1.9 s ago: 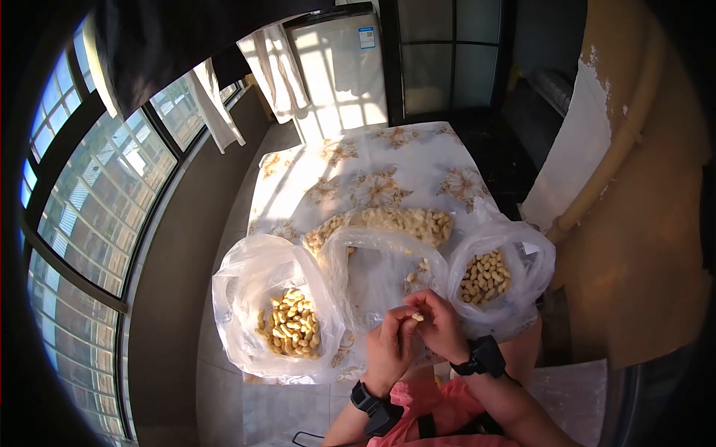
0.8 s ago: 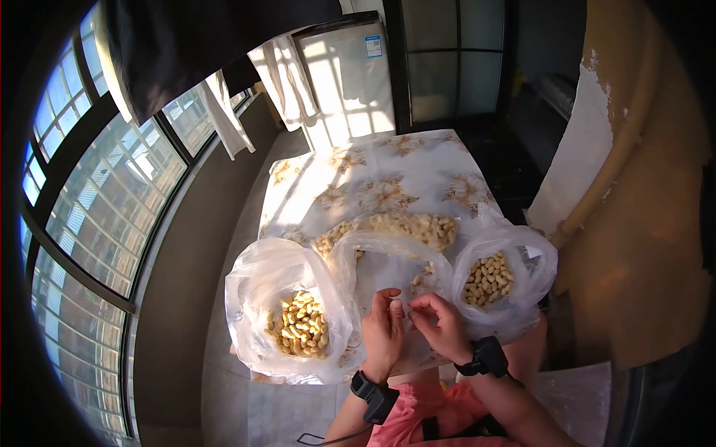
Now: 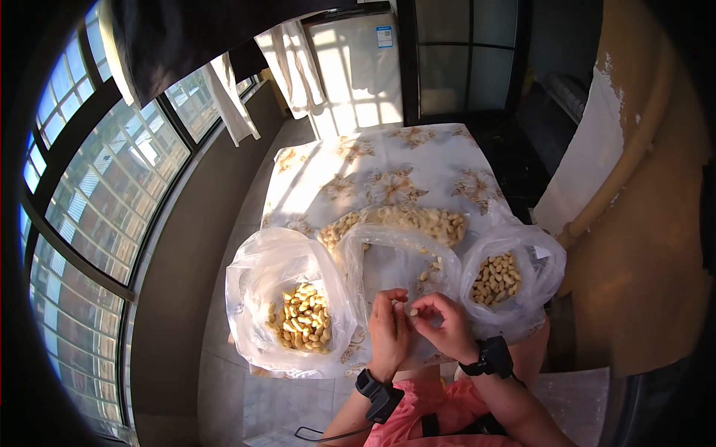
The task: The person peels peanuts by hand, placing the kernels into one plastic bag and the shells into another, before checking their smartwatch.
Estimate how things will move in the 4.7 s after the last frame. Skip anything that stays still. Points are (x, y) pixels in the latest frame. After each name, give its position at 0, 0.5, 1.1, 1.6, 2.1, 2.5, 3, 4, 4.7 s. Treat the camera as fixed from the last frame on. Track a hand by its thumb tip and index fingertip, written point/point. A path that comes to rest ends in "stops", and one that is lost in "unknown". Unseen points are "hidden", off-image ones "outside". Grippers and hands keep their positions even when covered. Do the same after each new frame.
small tan peanut in shell: (413, 312) (424, 301) (413, 303) (413, 302) (413, 303) (412, 303) (317, 311) hidden hidden
brownish peanut in shell: hidden hidden hidden hidden hidden hidden hidden (398, 320) (491, 293)
left hand: (400, 301)/(402, 293) (420, 309)/(415, 299) (414, 304)/(410, 300) (415, 305)/(411, 297) (411, 303)/(409, 299) (412, 304)/(408, 297) (313, 314)/(311, 311) (392, 317)/(394, 316) (489, 297)/(483, 288)
right hand: (412, 322)/(412, 309) (426, 304)/(431, 295) (421, 310)/(420, 304) (421, 309)/(421, 299) (418, 312)/(420, 302) (417, 311)/(419, 301) (420, 311)/(421, 304) (417, 323)/(418, 319) (425, 329)/(423, 312)

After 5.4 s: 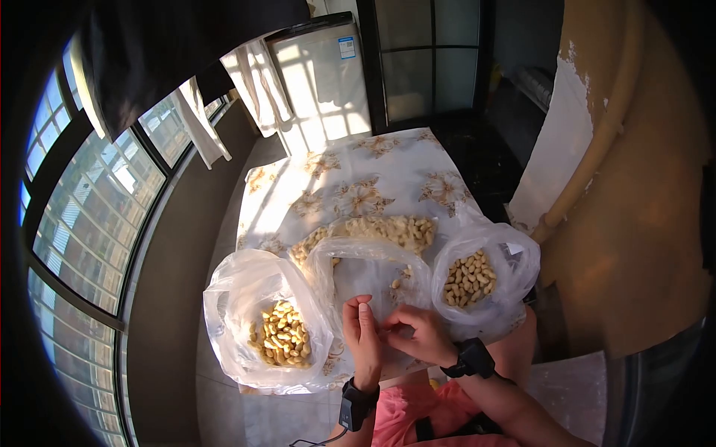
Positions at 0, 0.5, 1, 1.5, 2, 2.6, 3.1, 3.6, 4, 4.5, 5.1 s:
left hand: (362, 303)/(368, 297) (360, 308)/(371, 301) (376, 309)/(381, 302) (373, 308)/(383, 307) (371, 311)/(377, 307) (386, 316)/(379, 312) (407, 337)/(401, 338) (459, 378)/(443, 364) (457, 375)/(440, 361) (371, 340)/(375, 329) (376, 314)/(381, 314)
right hand: (388, 335)/(386, 325) (385, 342)/(379, 328) (389, 338)/(388, 326) (390, 333)/(388, 324) (389, 328)/(384, 321) (397, 309)/(399, 303) (389, 305)/(391, 301) (385, 312)/(388, 308) (384, 316)/(387, 308) (386, 317)/(388, 310) (389, 318)/(391, 312)

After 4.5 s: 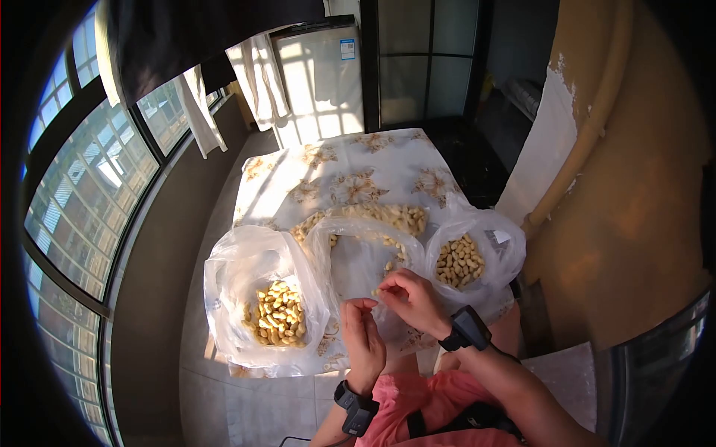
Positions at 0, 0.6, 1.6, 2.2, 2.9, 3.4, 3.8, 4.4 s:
left hand: (368, 316)/(373, 304) (372, 292)/(377, 293) (456, 361)/(438, 345) (443, 361)/(434, 351) (428, 356)/(422, 349) (373, 390)/(383, 374) (348, 440)/(346, 430) (406, 407)/(422, 399)
right hand: (382, 294)/(384, 287) (385, 296)/(387, 289) (383, 292)/(379, 284) (385, 291)/(379, 287) (346, 337)/(338, 334) (338, 421)/(331, 419) outside outside

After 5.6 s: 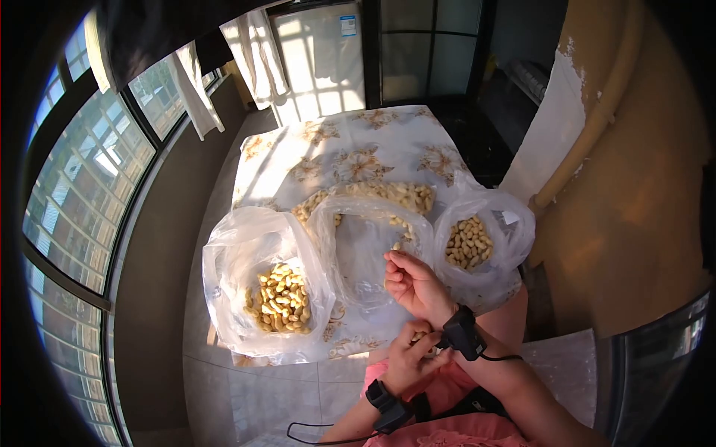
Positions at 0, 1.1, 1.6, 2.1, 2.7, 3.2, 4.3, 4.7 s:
left hand: (450, 349)/(440, 337) (466, 342)/(449, 318) (456, 337)/(436, 326) (446, 319)/(431, 303) (392, 244)/(391, 251) (391, 251)/(388, 244) (385, 265)/(386, 261) (380, 273)/(382, 270)
right hand: (393, 255)/(389, 257) (392, 255)/(391, 253) (402, 252)/(396, 251) (403, 263)/(400, 258) (397, 252)/(393, 246) (398, 250)/(392, 246) (395, 258)/(391, 253) (401, 268)/(397, 262)

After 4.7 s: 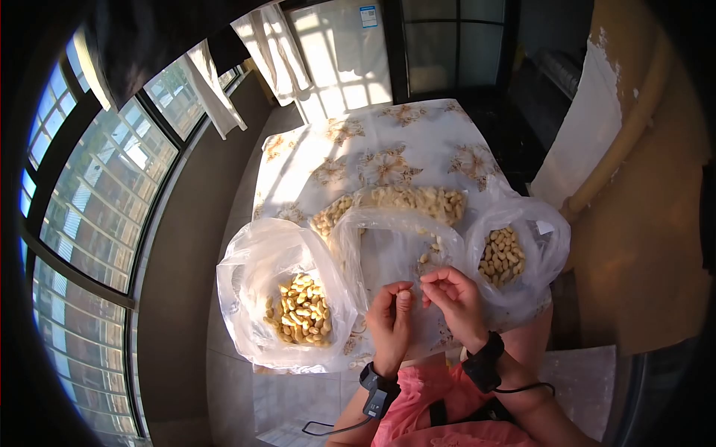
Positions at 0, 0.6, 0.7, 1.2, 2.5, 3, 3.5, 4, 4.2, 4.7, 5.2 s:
plump beige peanut in shell: hidden (412, 296) (413, 296) (414, 296) (415, 292) (416, 292) (418, 291) (424, 298) (486, 283) hidden hidden
left hand: (404, 290)/(406, 286) (403, 295)/(404, 293) (402, 294)/(404, 294) (404, 293)/(406, 299) (413, 296)/(406, 292) (415, 297)/(408, 293) (415, 296)/(410, 292) (425, 301)/(419, 300) (482, 287)/(472, 276) (458, 363)/(450, 357) (472, 359)/(474, 346)
right hand: (426, 286)/(423, 280) (422, 302)/(419, 288) (420, 305)/(418, 290) (417, 303)/(415, 293) (426, 292)/(420, 288) (424, 294)/(418, 284) (425, 293)/(418, 285) (437, 283)/(424, 280) (441, 288)/(432, 274) (440, 279)/(429, 273) (441, 280)/(433, 272)

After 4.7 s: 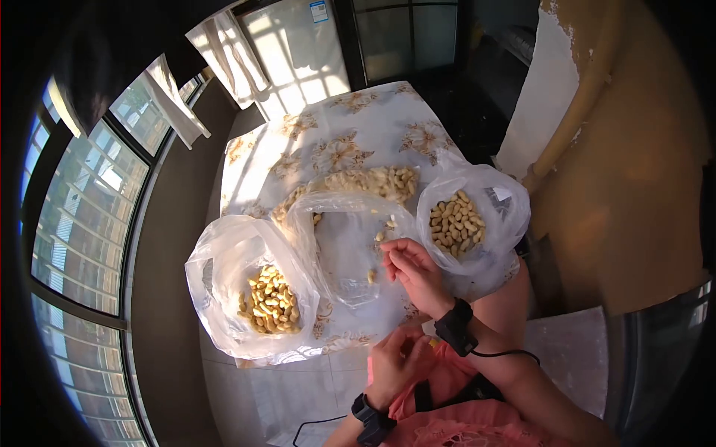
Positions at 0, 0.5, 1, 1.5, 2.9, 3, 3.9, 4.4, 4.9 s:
left hand: (426, 337)/(417, 331) (443, 332)/(445, 319) (448, 355)/(450, 329) (441, 348)/(445, 339) (447, 355)/(439, 361) (447, 351)/(442, 354) (464, 358)/(464, 336) (461, 360)/(461, 345) (462, 347)/(458, 333)
right hand: (394, 254)/(382, 249) (394, 254)/(386, 247) (398, 268)/(385, 262) (396, 271)/(386, 266) (379, 291)/(376, 288) (380, 288)/(377, 285) (387, 282)/(382, 281) (387, 286)/(382, 284) (393, 279)/(387, 279)

